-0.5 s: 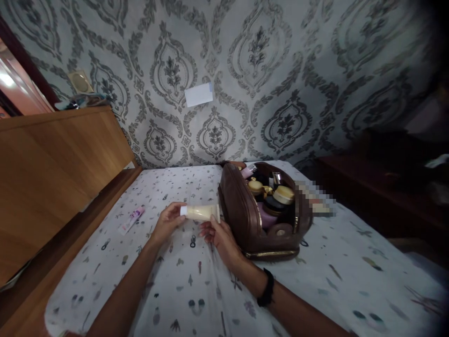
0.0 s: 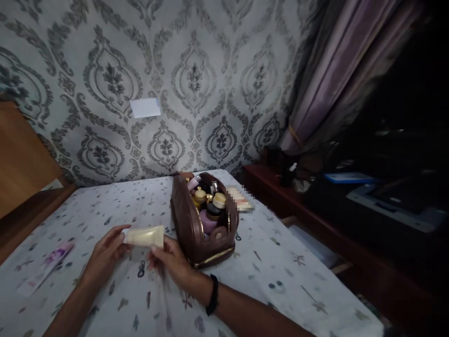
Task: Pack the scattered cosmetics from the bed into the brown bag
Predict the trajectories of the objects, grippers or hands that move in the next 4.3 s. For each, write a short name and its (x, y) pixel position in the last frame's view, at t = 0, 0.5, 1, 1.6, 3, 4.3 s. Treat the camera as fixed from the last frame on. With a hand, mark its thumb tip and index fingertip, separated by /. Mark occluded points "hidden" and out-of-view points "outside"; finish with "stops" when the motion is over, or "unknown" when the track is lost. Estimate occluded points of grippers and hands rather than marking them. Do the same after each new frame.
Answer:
cream tube with white cap: (144, 237) (139, 239) (130, 242) (129, 248) (131, 244) (136, 245)
left hand: (126, 232)/(129, 226) (127, 234)/(129, 227) (120, 230)/(125, 225) (118, 231)/(126, 225) (109, 229)/(114, 231) (116, 230)/(124, 223)
right hand: (151, 246)/(146, 242) (158, 236)/(147, 238) (145, 252)/(149, 232) (143, 253)/(144, 241) (146, 250)/(147, 236) (145, 258)/(147, 238)

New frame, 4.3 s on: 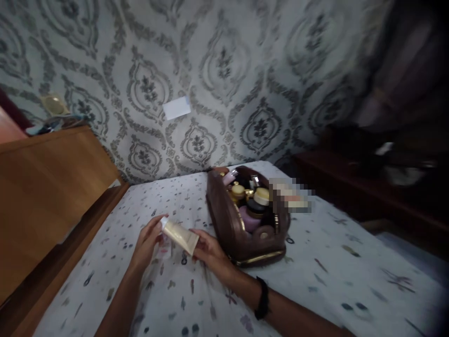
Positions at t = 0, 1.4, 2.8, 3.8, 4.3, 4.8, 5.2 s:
cream tube with white cap: (180, 236) (218, 206) (271, 166) (243, 185) (236, 185) stops
tan makeup tube: hidden hidden (249, 213) (246, 203) stops
left hand: (162, 221)/(168, 216) (212, 187)/(212, 178) (238, 215)/(239, 215) (232, 200)/(239, 211) (232, 200)/(238, 211) (231, 198)/(237, 211) (233, 204)/(235, 213)
right hand: (188, 248)/(188, 231) (209, 199)/(206, 187) (276, 161)/(277, 147) (243, 189)/(240, 175) (238, 187)/(235, 182) (240, 187)/(235, 179) (237, 186)/(230, 181)

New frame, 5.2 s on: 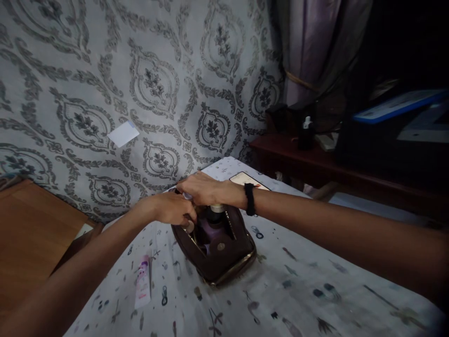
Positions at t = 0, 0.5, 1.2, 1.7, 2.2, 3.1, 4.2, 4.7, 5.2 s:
cream tube with white cap: (189, 199) (190, 199) (192, 201) (194, 202) (198, 211) (193, 204) (187, 205) (188, 206) hidden
tan makeup tube: (189, 226) (189, 225) (193, 232) stops
left hand: (186, 224)/(193, 231) (185, 225)/(195, 230) (191, 230)/(196, 236) (192, 233)/(198, 236) (189, 227)/(200, 238) (182, 215)/(195, 225) (172, 194)/(179, 197) (173, 194)/(180, 191) (176, 197)/(182, 195)

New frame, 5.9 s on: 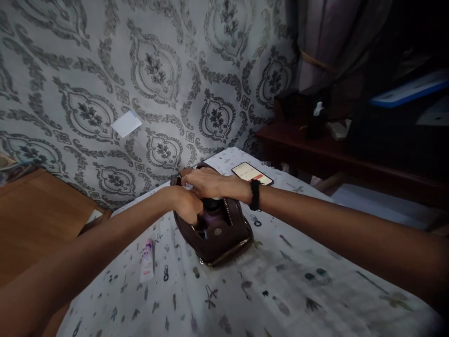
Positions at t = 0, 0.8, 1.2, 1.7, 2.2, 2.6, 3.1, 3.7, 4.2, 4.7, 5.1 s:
cream tube with white cap: hidden (188, 190) (189, 190) (197, 196) (199, 197) (199, 199) hidden hidden (204, 197) stops
tan makeup tube: (197, 225) (203, 234) (203, 226) stops
left hand: (195, 225)/(193, 224) (204, 227)/(203, 238) (189, 204)/(199, 201) (177, 195)/(179, 184) (175, 194)/(177, 184) (172, 199)/(173, 189) (170, 202)/(174, 191) (170, 203)/(174, 193) (173, 202)/(176, 193) stops
right hand: (192, 191)/(184, 190) (191, 192)/(185, 188) (191, 192)/(189, 191) (197, 200)/(189, 192) (199, 201)/(191, 192) (196, 197)/(189, 190) (189, 203)/(189, 207) (186, 207)/(189, 208) (203, 199)/(191, 198) (200, 196)/(193, 196) (200, 174)/(200, 176)

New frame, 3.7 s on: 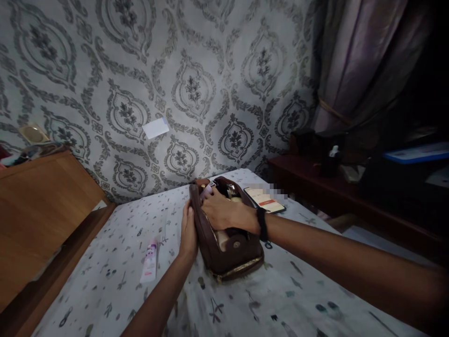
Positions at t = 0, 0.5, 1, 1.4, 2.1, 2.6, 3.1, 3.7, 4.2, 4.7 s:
pink and white tube: (149, 261) (149, 261) (149, 261) (149, 261) (149, 261) (149, 261) (149, 252) (167, 261) (171, 258) (168, 256)
left hand: (190, 207)/(192, 198) (192, 207)/(194, 199) (193, 207)/(195, 199) (193, 209)/(195, 200) (193, 209)/(195, 201) (172, 237)/(174, 229) (154, 255)/(149, 242) (175, 269)/(170, 246) (175, 272)/(171, 247) (168, 264)/(167, 250)
right hand: (204, 214)/(205, 216) (224, 209)/(211, 206) (222, 206)/(215, 205) (224, 186)/(221, 188) (216, 189)/(211, 190) (216, 181)/(213, 180) (163, 285)/(156, 284) (170, 261)/(171, 256) unknown

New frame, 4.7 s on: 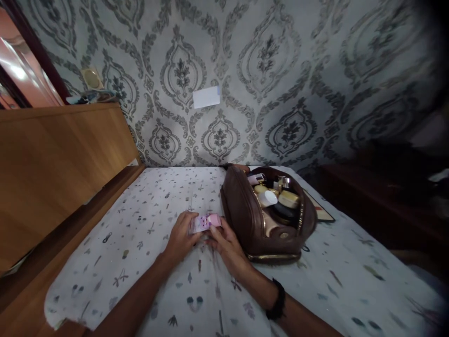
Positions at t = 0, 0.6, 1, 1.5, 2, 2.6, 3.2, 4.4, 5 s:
pink and white tube: (204, 223) (204, 223) (203, 221) (219, 224) (247, 218) (259, 208) (262, 207) (336, 181) (290, 174)
left hand: (199, 229)/(200, 218) (200, 228)/(196, 215) (195, 221)/(192, 209) (201, 208)/(203, 206) (229, 201)/(222, 192) (243, 194)/(235, 182) (245, 194)/(238, 180) (244, 192)/(240, 183) (241, 195)/(239, 188)
right hand: (212, 224)/(208, 218) (212, 224)/(207, 222) (212, 230)/(209, 214) (226, 244)/(222, 218) (255, 247)/(257, 218) (270, 233)/(267, 217) (276, 236)/(267, 218) (354, 182)/(333, 180) (289, 170)/(283, 171)

